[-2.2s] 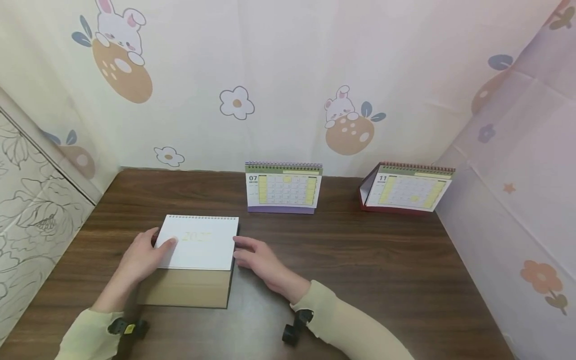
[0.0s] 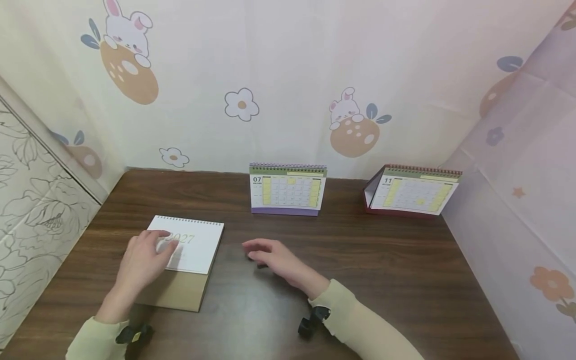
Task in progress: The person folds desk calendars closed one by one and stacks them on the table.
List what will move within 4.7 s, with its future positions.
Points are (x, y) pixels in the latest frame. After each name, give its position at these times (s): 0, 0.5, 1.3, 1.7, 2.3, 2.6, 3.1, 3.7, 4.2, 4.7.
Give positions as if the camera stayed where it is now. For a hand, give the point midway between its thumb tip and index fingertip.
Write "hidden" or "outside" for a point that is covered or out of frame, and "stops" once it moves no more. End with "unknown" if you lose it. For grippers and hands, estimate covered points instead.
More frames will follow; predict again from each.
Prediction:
left hand: (179, 239) (213, 231) (249, 212) (259, 201) (259, 188) (258, 184) (261, 177) (259, 168) stops
right hand: (253, 251) (281, 241) (331, 218) (351, 210) (352, 204) (347, 201) (337, 191) (331, 179) stops

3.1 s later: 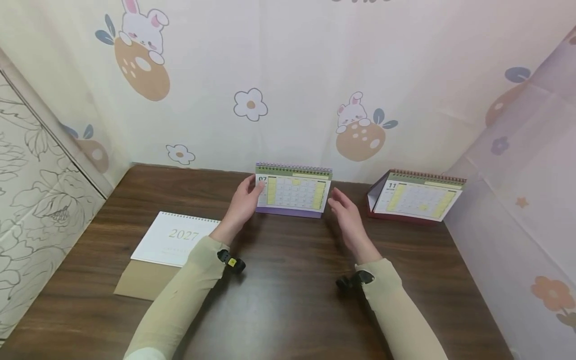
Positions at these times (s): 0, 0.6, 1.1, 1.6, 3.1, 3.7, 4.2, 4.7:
left hand: (267, 177) (265, 168) (267, 171) (267, 167) (266, 164) (266, 166) stops
right hand: (342, 194) (336, 182) (333, 182) (335, 178) (336, 171) stops

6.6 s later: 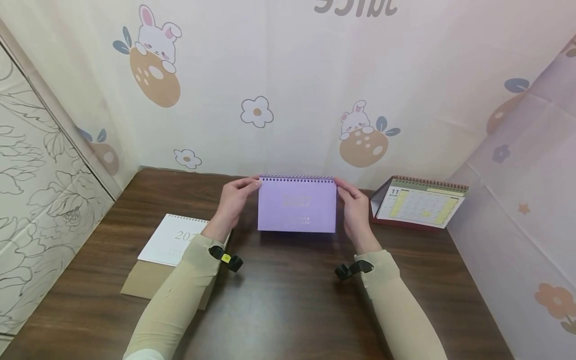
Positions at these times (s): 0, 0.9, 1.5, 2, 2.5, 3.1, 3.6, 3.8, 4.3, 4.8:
purple desk calendar: (297, 203) (296, 200) (296, 200) (294, 203) (292, 210) (291, 226) (292, 241) (292, 244) stops
left hand: (269, 183) (269, 182) (270, 184) (268, 185) (262, 194) (258, 213) (256, 228) (257, 232) (257, 237) (256, 247)
right hand: (346, 183) (343, 188) (341, 190) (342, 194) (341, 202) (344, 219) (345, 235) (345, 240) (344, 245) (341, 255)

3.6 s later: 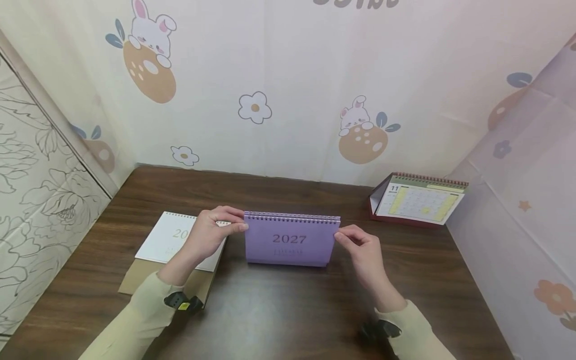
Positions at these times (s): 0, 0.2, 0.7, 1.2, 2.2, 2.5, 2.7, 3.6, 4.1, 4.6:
left hand: (255, 226) (255, 230) (256, 235) (254, 245) (255, 253) (255, 252) (255, 251) (258, 248) (261, 243) (261, 239)
right hand: (344, 233) (344, 238) (343, 243) (340, 253) (339, 254) (339, 253) (340, 252) (342, 245) (344, 240) (342, 237)

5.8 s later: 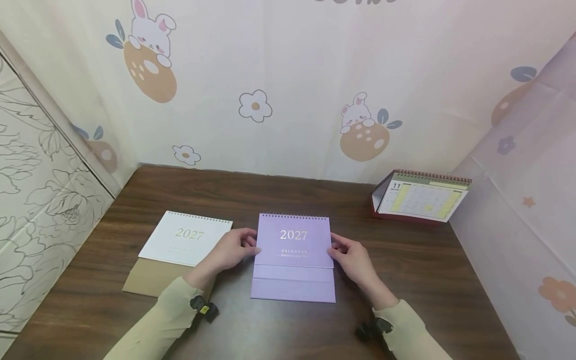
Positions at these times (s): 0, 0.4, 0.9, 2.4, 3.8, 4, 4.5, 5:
left hand: (267, 244) (268, 246) (269, 246) (286, 265) (270, 252) (270, 250) (278, 245) (276, 234)
right hand: (339, 242) (337, 246) (336, 250) (318, 273) (328, 259) stops

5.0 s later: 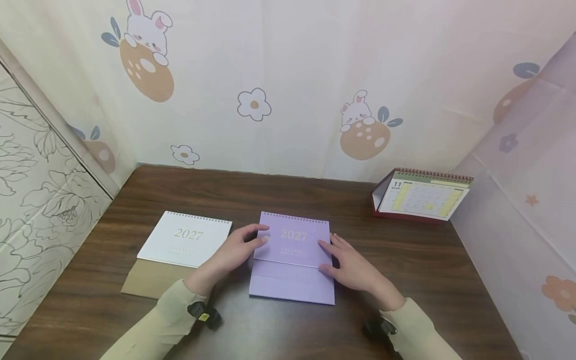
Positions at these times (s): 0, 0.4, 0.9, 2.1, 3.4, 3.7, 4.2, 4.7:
purple desk calendar: (292, 257) (293, 256) (296, 257) (289, 259) (239, 256) (227, 259) (209, 262) (197, 262)
left hand: (276, 234) (269, 229) (272, 228) (263, 229) (221, 224) (210, 229) (194, 234) (182, 232)
right hand: (329, 256) (330, 254) (331, 251) (335, 242) (288, 244) (275, 246) (258, 247) (245, 249)

